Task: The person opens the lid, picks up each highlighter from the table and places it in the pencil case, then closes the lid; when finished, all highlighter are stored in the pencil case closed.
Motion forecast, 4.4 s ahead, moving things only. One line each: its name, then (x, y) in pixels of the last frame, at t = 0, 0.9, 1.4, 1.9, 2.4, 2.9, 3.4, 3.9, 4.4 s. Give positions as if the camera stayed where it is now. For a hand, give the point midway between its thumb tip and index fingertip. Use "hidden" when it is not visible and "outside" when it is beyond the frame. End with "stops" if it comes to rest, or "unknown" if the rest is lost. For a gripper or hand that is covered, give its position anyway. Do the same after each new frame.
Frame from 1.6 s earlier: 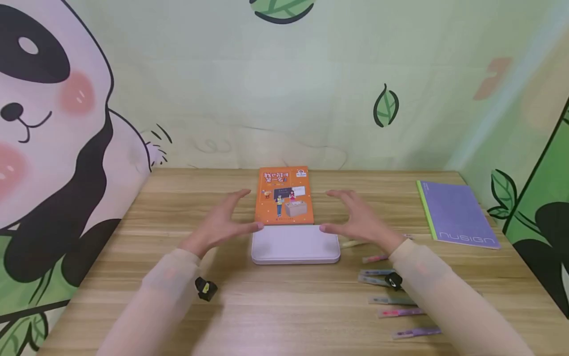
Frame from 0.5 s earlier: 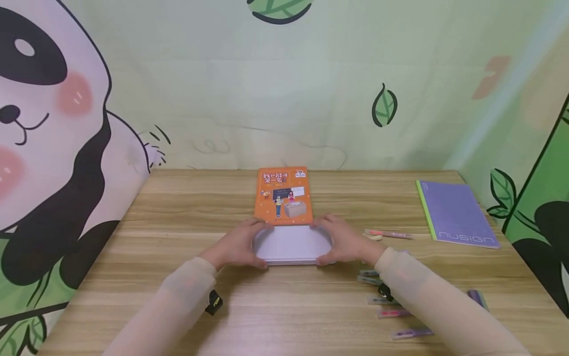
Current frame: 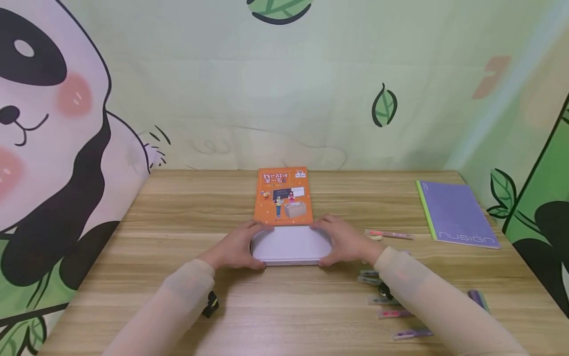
pale lavender hinged pencil case: (292, 244) (294, 243) (295, 237) (294, 233) stops
left hand: (269, 241) (266, 237) (262, 230) stops
right hand: (308, 239) (312, 228) (319, 208) (319, 203) (318, 201) (320, 208) (335, 215) (361, 217) (377, 228)

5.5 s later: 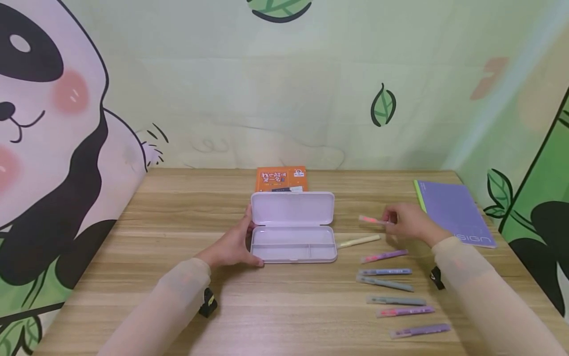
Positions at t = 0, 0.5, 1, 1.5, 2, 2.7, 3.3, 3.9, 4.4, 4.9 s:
orange highlighter: (381, 222) (361, 214) (324, 218) (295, 230) (290, 239) stops
yellow highlighter: (359, 240) (359, 240) (359, 240) (359, 240) (359, 240) (359, 240) (359, 240) (360, 241) (360, 242) (351, 230)
right hand: (376, 221) (358, 214) (323, 217) (297, 227) (291, 233) (311, 226) (338, 226) (351, 236) (352, 238) (349, 226)

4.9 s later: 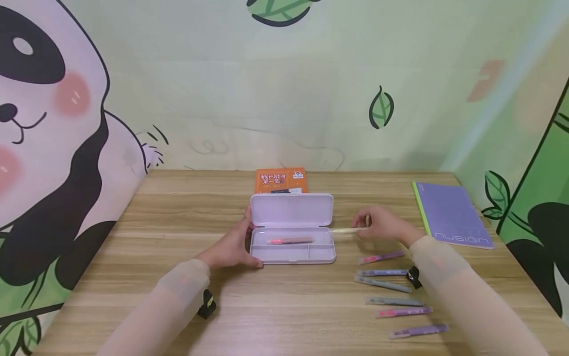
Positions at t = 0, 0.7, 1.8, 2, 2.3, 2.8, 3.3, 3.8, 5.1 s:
yellow highlighter: (349, 230) (312, 218) (287, 232) stops
purple highlighter with pink tip: (382, 257) (382, 257) (382, 257) (382, 257) (382, 257) (382, 257) (382, 257) (381, 259) (343, 238)
right hand: (347, 227) (312, 217) (288, 229) (293, 227) (304, 225) (328, 227) (348, 240) (364, 249) (329, 234)

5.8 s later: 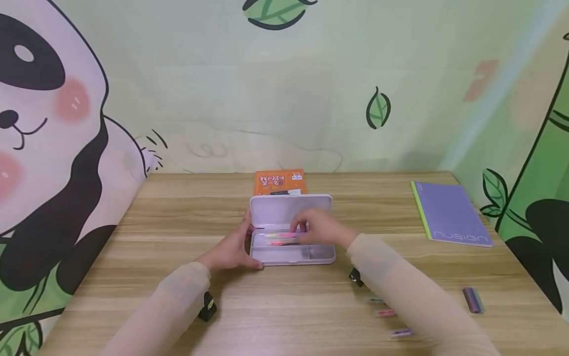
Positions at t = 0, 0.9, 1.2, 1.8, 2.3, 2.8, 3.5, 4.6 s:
blue highlighter: (382, 272) (382, 272) (382, 272) (382, 272) (382, 272) (382, 272) (380, 265) (332, 226)
right hand: (292, 232) (283, 231) (289, 228) (315, 225) (343, 235) (362, 251) (368, 259) (325, 224)

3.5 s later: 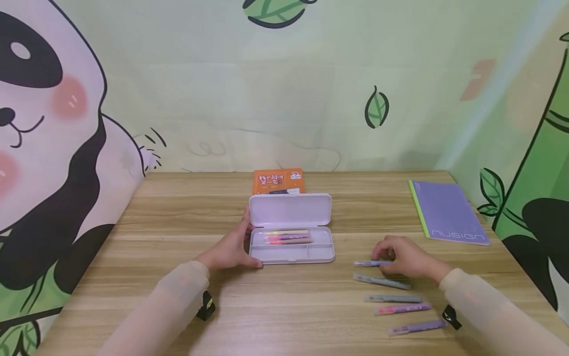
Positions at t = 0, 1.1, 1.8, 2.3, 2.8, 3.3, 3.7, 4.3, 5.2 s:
blue highlighter: (379, 263) (331, 224) (291, 229) (285, 238) stops
right hand: (366, 258) (324, 223) (287, 226) (281, 234) (288, 227) (310, 226) (329, 228) (358, 253) (362, 265)

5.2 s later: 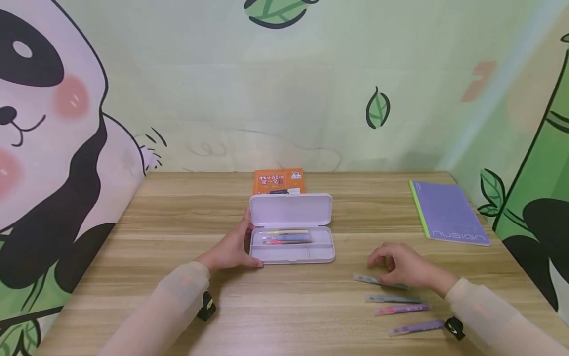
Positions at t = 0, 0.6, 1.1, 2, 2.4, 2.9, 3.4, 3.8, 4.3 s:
gray-green highlighter: (380, 282) (379, 279) (369, 261) (305, 230) (284, 237) (275, 252) stops
right hand: (362, 265) (364, 272) (353, 255) (298, 229) (275, 235) (269, 242) (284, 237) (308, 240) (345, 259)

